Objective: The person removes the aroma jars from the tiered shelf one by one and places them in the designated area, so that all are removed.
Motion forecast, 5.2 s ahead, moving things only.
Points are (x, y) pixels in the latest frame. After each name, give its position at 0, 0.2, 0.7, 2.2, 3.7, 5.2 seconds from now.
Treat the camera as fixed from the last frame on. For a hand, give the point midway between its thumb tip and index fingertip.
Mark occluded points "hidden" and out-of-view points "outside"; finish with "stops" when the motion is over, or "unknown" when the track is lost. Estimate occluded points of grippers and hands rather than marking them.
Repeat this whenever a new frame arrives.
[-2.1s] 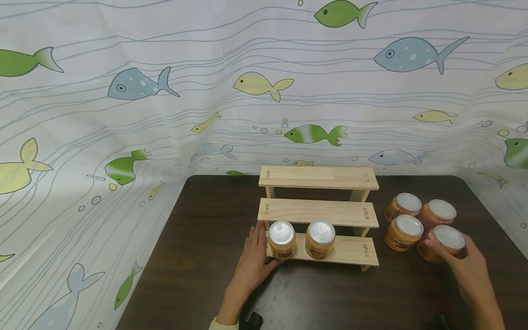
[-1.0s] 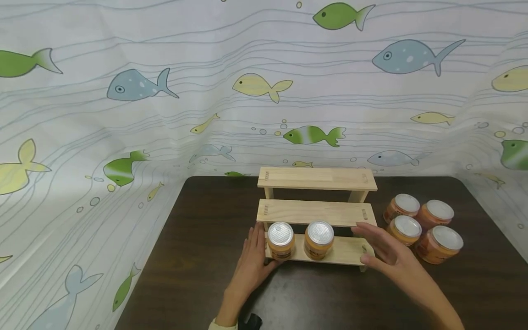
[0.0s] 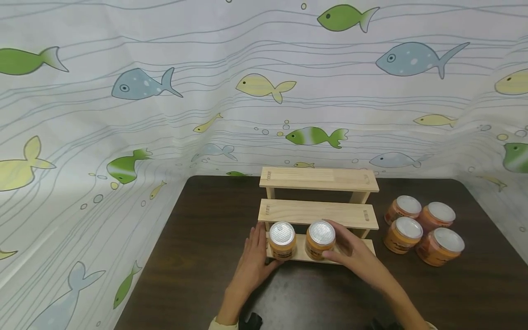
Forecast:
orange aroma jar with silver lid: (321, 239) (320, 239) (320, 240) (386, 245) (421, 261) (418, 264)
right hand: (319, 237) (316, 235) (309, 235) (378, 238) (422, 251) (382, 254)

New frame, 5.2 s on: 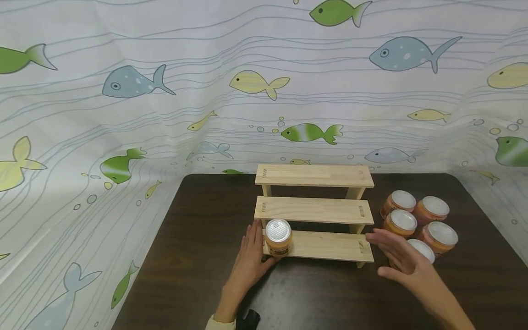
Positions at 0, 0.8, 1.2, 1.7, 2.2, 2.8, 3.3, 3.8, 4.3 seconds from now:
orange aroma jar with silver lid: (278, 237) (278, 237) (278, 237) (279, 237) (279, 236) (288, 236) (317, 234) (345, 235) (396, 242)
right hand: (377, 249) (301, 244) (287, 238) (271, 236) (264, 235) (273, 237) (303, 232) (334, 231) (387, 235)

